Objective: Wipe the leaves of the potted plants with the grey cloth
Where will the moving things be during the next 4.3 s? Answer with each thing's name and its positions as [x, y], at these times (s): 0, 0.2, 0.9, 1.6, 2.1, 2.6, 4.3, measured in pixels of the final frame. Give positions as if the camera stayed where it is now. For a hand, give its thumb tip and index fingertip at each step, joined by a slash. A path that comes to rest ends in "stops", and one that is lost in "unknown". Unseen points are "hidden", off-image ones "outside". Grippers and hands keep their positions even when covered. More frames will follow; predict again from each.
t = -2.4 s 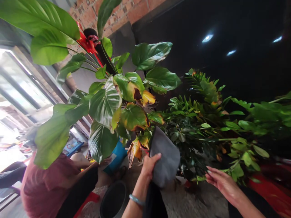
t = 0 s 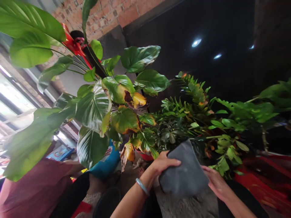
grey cloth: [184, 171] [180, 161] [161, 139] [157, 159] [150, 144] [154, 153] [200, 173]
left hand: [181, 162]/[179, 156] [174, 152]/[173, 145] [159, 142]/[157, 138] [154, 152]/[151, 149] [146, 142]/[143, 140] [147, 150]/[146, 145] unknown

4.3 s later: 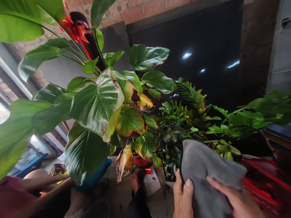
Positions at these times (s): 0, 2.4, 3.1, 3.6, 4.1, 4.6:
grey cloth: [209, 179] [171, 156] [186, 181] [186, 161] [189, 148] [197, 154]
right hand: [207, 179]/[209, 172] [174, 155]/[173, 153] [183, 175]/[185, 175] [185, 163]/[188, 159] [189, 151]/[191, 147] [197, 152]/[197, 147]

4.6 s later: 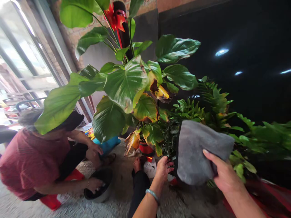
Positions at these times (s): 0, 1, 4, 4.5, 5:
grey cloth: [201, 151] [203, 187] [179, 166] [187, 177] [195, 183]
right hand: [201, 149]/[203, 146] [204, 181]/[207, 179] [183, 160]/[182, 159] [189, 169]/[188, 166] [198, 173]/[196, 172]

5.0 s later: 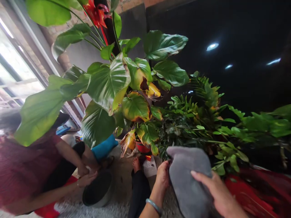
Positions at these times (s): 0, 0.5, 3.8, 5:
grey cloth: [191, 179] [194, 186] [214, 175] [223, 163]
left hand: [169, 160]/[169, 162] [170, 160]/[169, 162] [146, 158]/[148, 159] [141, 160]/[143, 159]
right hand: [193, 169]/[192, 168] [196, 171]/[196, 169] [214, 167]/[215, 165] [223, 155]/[227, 153]

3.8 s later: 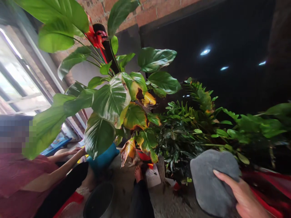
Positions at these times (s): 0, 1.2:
grey cloth: [215, 180] [222, 167]
right hand: [213, 172]/[215, 170] [220, 159]/[224, 156]

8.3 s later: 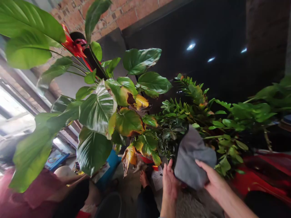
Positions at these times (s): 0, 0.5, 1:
grey cloth: [193, 159] [182, 154] [166, 157]
right hand: [192, 160]/[193, 162] [184, 160]/[184, 158] [171, 159]/[172, 157]

